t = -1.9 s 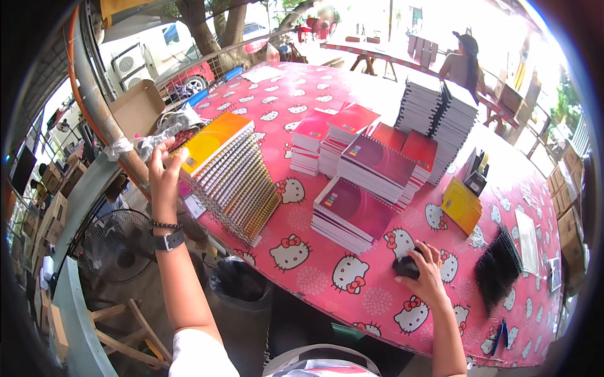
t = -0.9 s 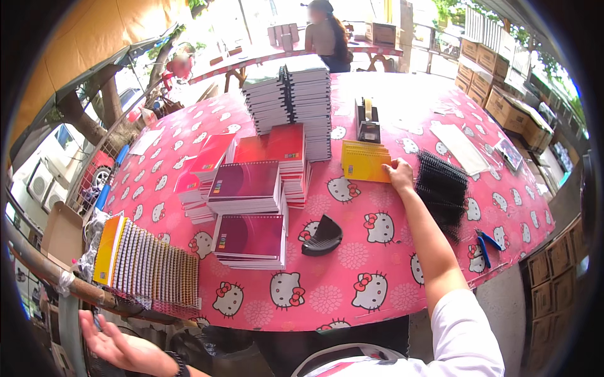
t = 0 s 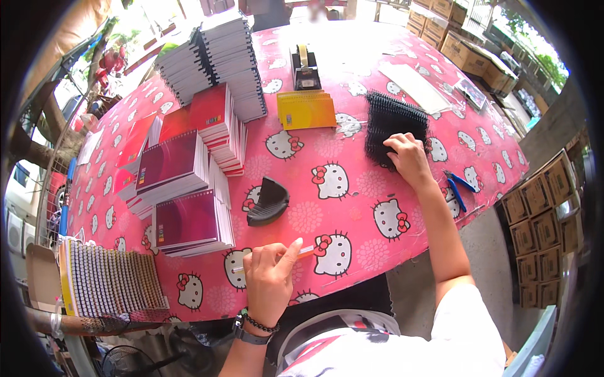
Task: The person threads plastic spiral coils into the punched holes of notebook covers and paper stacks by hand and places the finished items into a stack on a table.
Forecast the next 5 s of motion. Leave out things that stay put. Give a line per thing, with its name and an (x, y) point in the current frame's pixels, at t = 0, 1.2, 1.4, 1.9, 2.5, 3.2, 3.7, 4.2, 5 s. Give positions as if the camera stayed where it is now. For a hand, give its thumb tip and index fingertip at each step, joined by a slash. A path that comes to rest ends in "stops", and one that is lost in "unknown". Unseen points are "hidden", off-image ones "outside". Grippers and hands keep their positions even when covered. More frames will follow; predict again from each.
black curved rubber pad: (268, 203) (268, 203) (268, 203) (268, 203) (264, 205) (315, 260) (289, 273) (274, 265) (265, 224)
yellow notebook: (274, 261) (272, 262) (272, 263) (275, 268) (271, 274) (273, 268) (260, 272) (272, 269) (278, 261)
black plastic spiral coil: (396, 151) (336, 234) (337, 238) (336, 247) (344, 267) (347, 268) (320, 270) (310, 264) (280, 258)
left hand: (289, 261)/(299, 240) (288, 265)/(292, 250) (291, 265)/(292, 251) (317, 265)/(306, 254) (319, 269)/(310, 259) (291, 279)/(279, 273) (294, 278)/(258, 241) (280, 272)/(254, 267) (291, 265)/(263, 255)
right hand: (390, 150)/(387, 143) (334, 243)/(321, 235) (332, 250)/(318, 238) (325, 243)/(311, 240) (270, 228)/(262, 192) (347, 261)/(313, 257) (313, 281)/(295, 268) (297, 267)/(281, 258) (272, 278)/(257, 253)

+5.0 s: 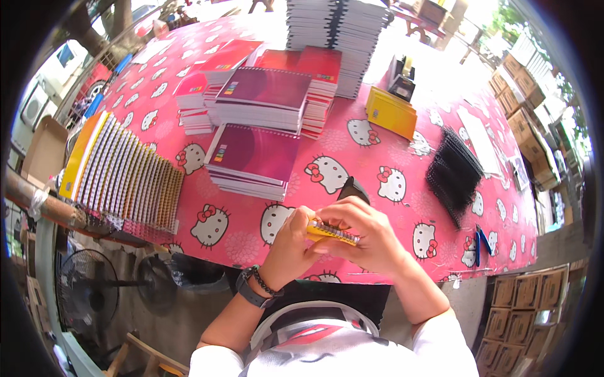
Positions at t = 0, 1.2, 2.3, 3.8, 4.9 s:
black curved rubber pad: (353, 191) (353, 191) (340, 205) (339, 176) (339, 176)
yellow notebook: (330, 233) (311, 232) (89, 153) (79, 151) (79, 151)
yellow notebook: (391, 115) (391, 115) (391, 115) (361, 215) (331, 236)
black plastic spiral coil: (334, 231) (309, 225) (95, 155) hidden hidden
left hand: (335, 242)/(314, 222) (319, 232)/(301, 217) (74, 151)/(78, 140) (356, 228)/(365, 190) (337, 246)/(350, 234)
right hand: (321, 246)/(321, 216) (323, 231)/(319, 219) (340, 226)/(339, 195) (368, 216)/(377, 206) (456, 187)/(460, 177)

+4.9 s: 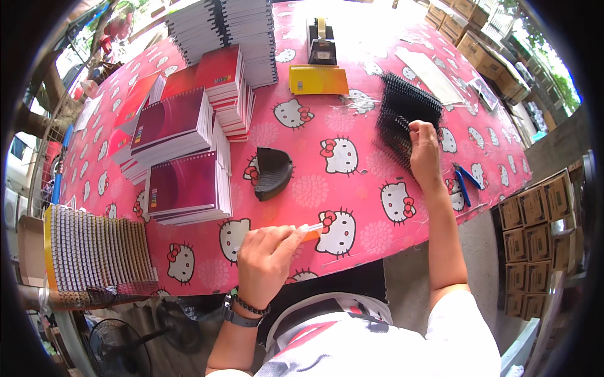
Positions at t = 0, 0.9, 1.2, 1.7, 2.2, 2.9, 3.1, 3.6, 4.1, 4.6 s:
black curved rubber pad: (273, 172) (273, 172) (273, 172) (273, 172) (273, 172) (279, 182) (309, 184) (329, 228) (323, 235) (311, 224)
yellow notebook: (283, 237) (281, 241) (280, 243) (279, 241) (276, 249) (283, 255) (281, 254) (276, 250) (284, 250) (293, 244)
black plastic spiral coil: (406, 126) (351, 210) (350, 221) (342, 222) (344, 235) (356, 250) (355, 255) (354, 253) (343, 253) (323, 243)
left hand: (295, 244)/(301, 229) (295, 245)/(301, 231) (296, 243)/(302, 231) (298, 241)/(299, 230) (321, 244)/(314, 232) (328, 250)/(318, 241) (329, 255)/(317, 247) (308, 255)/(299, 250) (308, 255)/(288, 222) (292, 248)/(268, 236)
right hand: (413, 131)/(412, 119) (337, 221)/(333, 214) (336, 230)/(329, 222) (336, 233)/(331, 220) (334, 232)/(319, 213) (287, 210)/(271, 174) (314, 213)/(300, 179) (343, 248)/(319, 227) (338, 247)/(317, 232) (323, 239)/(304, 224)

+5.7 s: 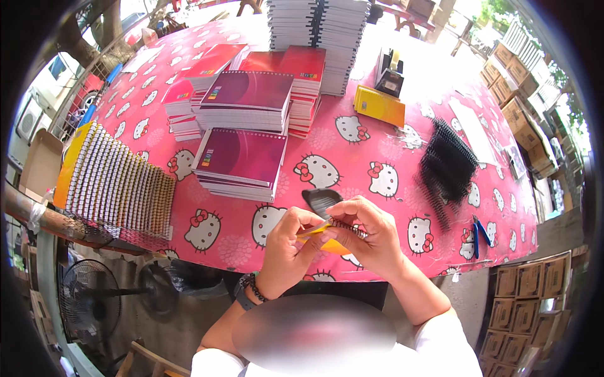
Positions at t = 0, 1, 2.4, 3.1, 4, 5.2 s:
black curved rubber pad: (322, 201) (322, 201) (322, 201) (322, 201) (322, 201) (361, 213)
yellow notebook: (327, 238) (229, 206) (70, 163) stops
yellow notebook: (379, 107) (379, 107) (385, 118) (316, 230) (315, 235) (314, 240)
black plastic spiral coil: (342, 226) (210, 187) hidden hidden hidden hidden
black plastic spiral coil: hidden hidden hidden (418, 193) (374, 236) (374, 259)
left hand: (329, 235)/(317, 223) (191, 211)/(160, 190) (272, 257)/(263, 238) (321, 242)/(338, 228) (335, 245)/(342, 232) (330, 254)/(327, 241)
right hand: (329, 233)/(331, 211) (320, 239)/(339, 165) (397, 130)/(400, 126) (415, 192)/(418, 188) (365, 243)/(359, 228) (357, 237)/(358, 204)

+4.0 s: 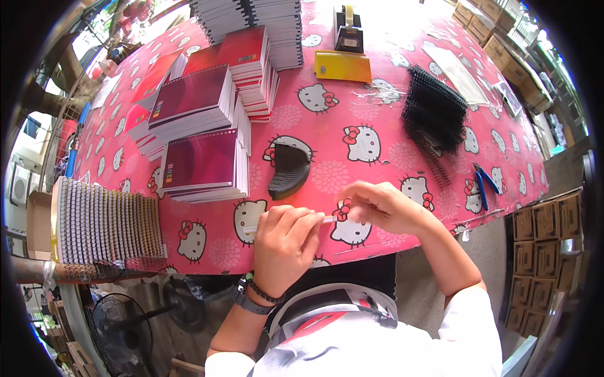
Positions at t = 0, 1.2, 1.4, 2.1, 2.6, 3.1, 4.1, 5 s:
black curved rubber pad: (289, 171) (341, 187) (349, 184) (321, 212) (309, 202) (302, 185) (309, 171) (309, 171)
yellow notebook: (291, 224) (293, 228) (291, 224) (277, 231) (290, 233) (298, 232) (277, 237) (174, 298)
black plastic spiral coil: (361, 209) (366, 235) (380, 210) (351, 234) (337, 232) (313, 228) (285, 217) (191, 264)
left hand: (318, 228)/(320, 215) (318, 237)/(310, 225) (318, 228)/(311, 219) (324, 234)/(294, 189) (302, 235)/(272, 222) (306, 234)/(275, 224) (278, 226)/(271, 220) (191, 267)/(164, 245)
right hand: (351, 219)/(342, 205) (344, 214)/(338, 177) (372, 193)/(346, 182) (330, 233)/(326, 206) (316, 224)/(313, 197) (304, 210)/(306, 178) (283, 231)/(281, 213) (220, 266)/(181, 238)

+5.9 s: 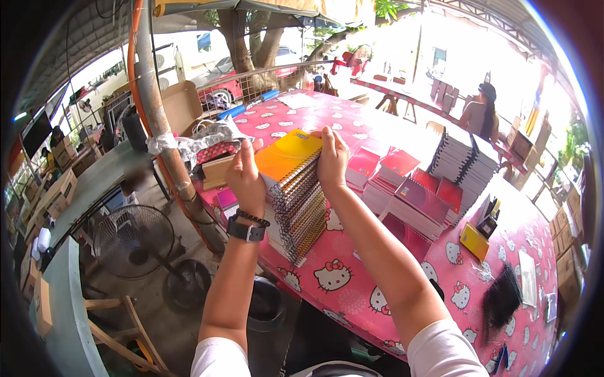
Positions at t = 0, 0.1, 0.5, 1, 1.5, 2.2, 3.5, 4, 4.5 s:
yellow notebook: (474, 242) (474, 242) (474, 242) (474, 242) (463, 244) (411, 315) (399, 314) stops
black plastic spiral coil: hidden hidden hidden hidden hidden hidden (487, 313) (483, 306) (446, 325)
left hand: (241, 140)/(256, 142) (239, 145)/(258, 145) (223, 162)/(249, 158) (207, 198)/(205, 186) (389, 341)/(391, 326) (419, 316)/(438, 310) (411, 320)/(427, 314) stops
right hand: (328, 126)/(313, 133) (329, 126)/(313, 134) (324, 138)/(313, 152) (366, 171)/(369, 154) (471, 249)/(481, 249) (445, 326)/(454, 317) (483, 313)/(487, 310) (480, 313)/(482, 299) (439, 330)/(442, 321)

